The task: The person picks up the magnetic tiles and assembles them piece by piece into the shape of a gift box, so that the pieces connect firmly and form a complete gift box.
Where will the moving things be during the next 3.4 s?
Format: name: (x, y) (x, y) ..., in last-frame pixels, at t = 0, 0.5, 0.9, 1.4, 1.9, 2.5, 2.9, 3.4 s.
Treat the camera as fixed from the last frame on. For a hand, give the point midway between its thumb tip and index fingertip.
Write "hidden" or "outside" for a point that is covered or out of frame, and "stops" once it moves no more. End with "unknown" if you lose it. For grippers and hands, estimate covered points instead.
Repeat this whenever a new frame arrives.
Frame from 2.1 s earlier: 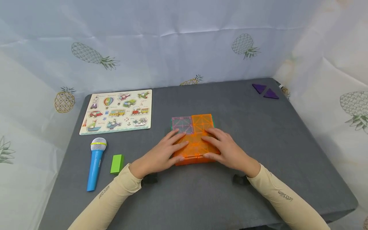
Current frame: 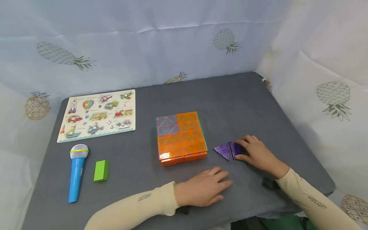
purple triangle tile: (223, 151) (230, 147) (231, 148) (188, 123) (167, 128) (168, 129) (168, 131) hidden
purple triangle tile: (236, 149) (242, 153) (239, 144) (215, 113) (187, 128) (188, 128) (190, 129) hidden
left hand: (228, 187) (237, 155) (234, 151) (191, 124) (169, 130) (169, 130) (160, 138) unknown
right hand: (237, 152) (241, 156) (237, 143) (222, 108) (189, 122) (186, 131) (188, 133) unknown

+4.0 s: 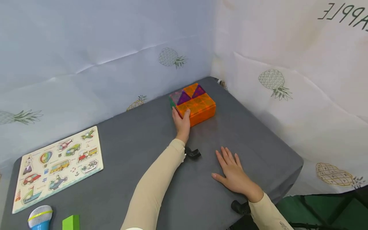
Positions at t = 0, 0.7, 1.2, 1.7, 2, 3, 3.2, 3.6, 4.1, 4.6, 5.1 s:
magnetic tile box: (193, 104) (192, 105) (187, 108) stops
purple triangle tile: (184, 98) (182, 98) (177, 101) (175, 103) stops
purple triangle tile: (198, 91) (198, 92) (193, 94) (191, 96) (192, 96) (191, 97) (191, 97) (191, 97) (191, 98) (188, 106) (188, 106)
orange square tile: (193, 89) (192, 90) (187, 93) (185, 95) stops
orange square tile: (204, 102) (203, 102) (198, 105) (196, 107) (197, 107) (195, 107) (196, 107) (196, 108) (196, 101) (196, 113) (195, 113)
left hand: (180, 107) (178, 107) (175, 110) (172, 112) stops
right hand: (214, 164) (213, 162) (207, 105) (207, 107) (207, 107) (206, 101) (205, 101) (201, 107) (197, 99) stops

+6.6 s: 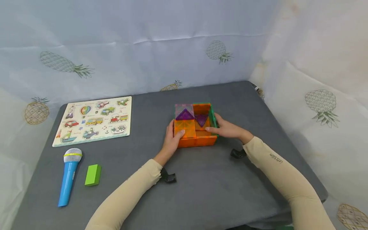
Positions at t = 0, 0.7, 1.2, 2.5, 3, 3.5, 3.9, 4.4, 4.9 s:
orange square tile: (201, 111) (182, 108) (184, 105) (187, 103) (217, 112) (198, 112) stops
right hand: (210, 119) (202, 111) (201, 107) (201, 100) (226, 107) (199, 124) (197, 128) (195, 133) (196, 130)

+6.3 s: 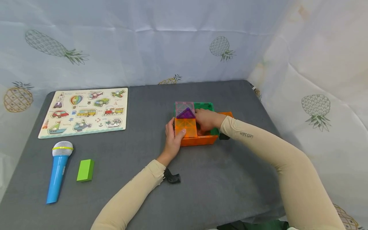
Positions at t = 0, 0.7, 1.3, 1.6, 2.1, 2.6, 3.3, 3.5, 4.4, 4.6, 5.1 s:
purple triangle tile: hidden hidden (209, 101) (203, 100) (201, 102) (215, 97) (234, 117) (239, 123) (243, 130) stops
orange square tile: (228, 115) (228, 115) (228, 115) (228, 115) (228, 115) (228, 115) (228, 115) (228, 115) (225, 108) (211, 128) (208, 127)
orange square tile: hidden (201, 119) (207, 111) (205, 109) stops
right hand: (192, 130) (196, 118) (204, 95) (200, 95) (198, 98) (210, 91) (232, 113) (236, 116) (223, 108) (210, 122) (207, 121)

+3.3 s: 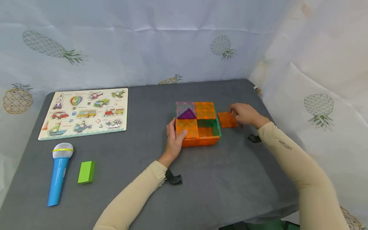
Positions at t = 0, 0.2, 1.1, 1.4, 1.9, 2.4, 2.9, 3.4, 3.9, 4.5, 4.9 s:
purple triangle tile: (235, 117) (241, 123) (245, 130) (245, 130) (244, 128) (243, 126) (245, 129) (243, 133) (243, 133) (243, 133) (244, 129)
orange square tile: (228, 119) (228, 119) (227, 108) (212, 129) (209, 127) stops
right hand: (234, 113) (238, 116) (224, 108) (211, 122) (208, 122) (235, 124) (244, 130) (229, 112) (205, 102) (209, 100) (244, 128)

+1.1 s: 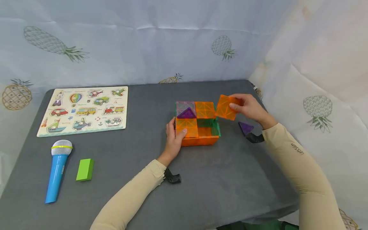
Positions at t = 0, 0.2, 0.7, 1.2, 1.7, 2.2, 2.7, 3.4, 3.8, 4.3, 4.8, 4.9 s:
purple triangle tile: (246, 128) (246, 128) (244, 127) (242, 126) (245, 130) (243, 133) (243, 133) (243, 133) (244, 129) (235, 115) (205, 112) (206, 112)
orange square tile: (227, 107) (212, 129) (209, 127) stops
right hand: (224, 108) (211, 122) (208, 121) (235, 124) (244, 130) (229, 112) (205, 102) (209, 100) (244, 128) (239, 115) (205, 115) (205, 114)

